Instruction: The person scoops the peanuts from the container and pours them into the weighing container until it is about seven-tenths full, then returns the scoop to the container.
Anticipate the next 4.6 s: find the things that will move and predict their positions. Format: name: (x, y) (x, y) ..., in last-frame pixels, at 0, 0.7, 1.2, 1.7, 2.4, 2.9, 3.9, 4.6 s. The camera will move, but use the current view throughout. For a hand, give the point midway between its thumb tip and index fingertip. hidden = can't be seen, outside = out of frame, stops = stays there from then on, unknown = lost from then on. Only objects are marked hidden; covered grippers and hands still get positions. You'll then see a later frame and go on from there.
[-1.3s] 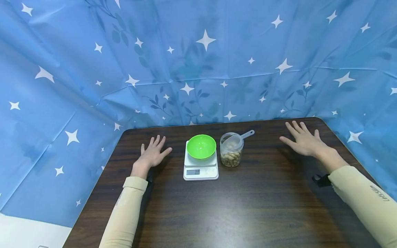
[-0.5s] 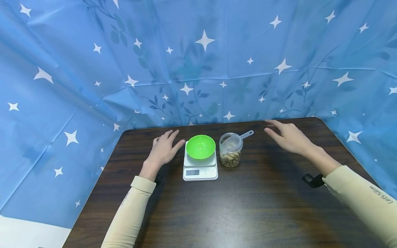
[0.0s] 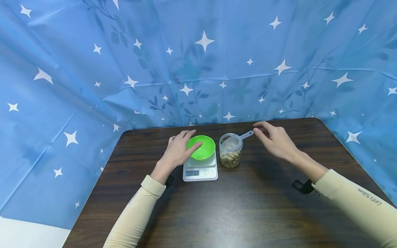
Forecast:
left hand: (201, 137) (229, 144) (233, 143) stops
right hand: (257, 128) (248, 134) (247, 133) (243, 133) (243, 127) (236, 129) (232, 133) (232, 128)

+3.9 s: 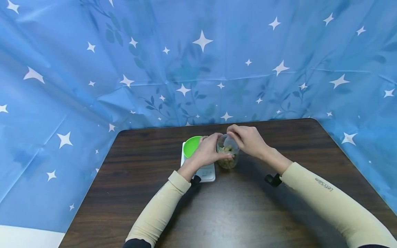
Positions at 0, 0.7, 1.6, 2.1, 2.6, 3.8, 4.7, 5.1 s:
translucent plastic scoop: (230, 143) (228, 142) (227, 142) (228, 141) (228, 139) (231, 137) (235, 134) (237, 133)
right hand: (230, 134) (230, 130) (233, 125) (237, 124) (238, 123) (245, 120) (254, 119) (257, 118)

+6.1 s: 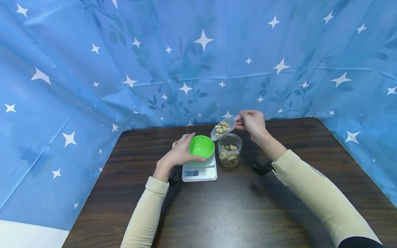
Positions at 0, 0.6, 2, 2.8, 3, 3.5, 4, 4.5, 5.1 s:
translucent plastic scoop: (224, 128) (213, 130) (224, 125) (232, 132) (232, 134) (231, 138) (230, 140) stops
left hand: (203, 146) (200, 148) (201, 143) (227, 142) (230, 142) (232, 144) stops
right hand: (242, 112) (228, 114) (238, 104) (237, 114) (235, 118) (230, 129) (230, 133) (232, 129) (231, 129)

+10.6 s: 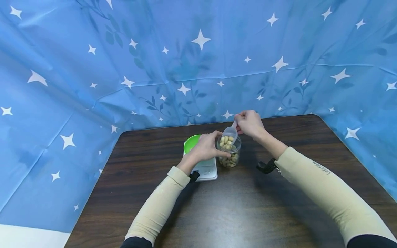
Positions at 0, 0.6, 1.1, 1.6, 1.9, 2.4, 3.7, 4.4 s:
translucent plastic scoop: (229, 136) (230, 132) (229, 134) (229, 139) (230, 136) (234, 133) (213, 128) (212, 126)
left hand: (230, 145) (230, 145) (230, 144) (231, 145) (230, 145) (230, 143) (200, 146) (200, 148)
right hand: (238, 118) (243, 112) (242, 113) (239, 121) (244, 118) (251, 117) (228, 110) (224, 106)

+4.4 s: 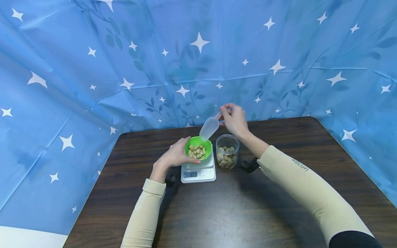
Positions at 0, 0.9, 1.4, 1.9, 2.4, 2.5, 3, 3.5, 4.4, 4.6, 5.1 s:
translucent plastic scoop: (210, 127) (225, 126) (229, 134) (227, 139) (226, 142) (226, 143) (226, 144) (226, 142) stops
left hand: (199, 149) (210, 144) (224, 144) (230, 145) stops
right hand: (223, 108) (235, 105) (234, 115) (225, 130) (224, 135) (225, 133) (227, 129) (227, 127) (233, 124) (234, 121) (236, 118)

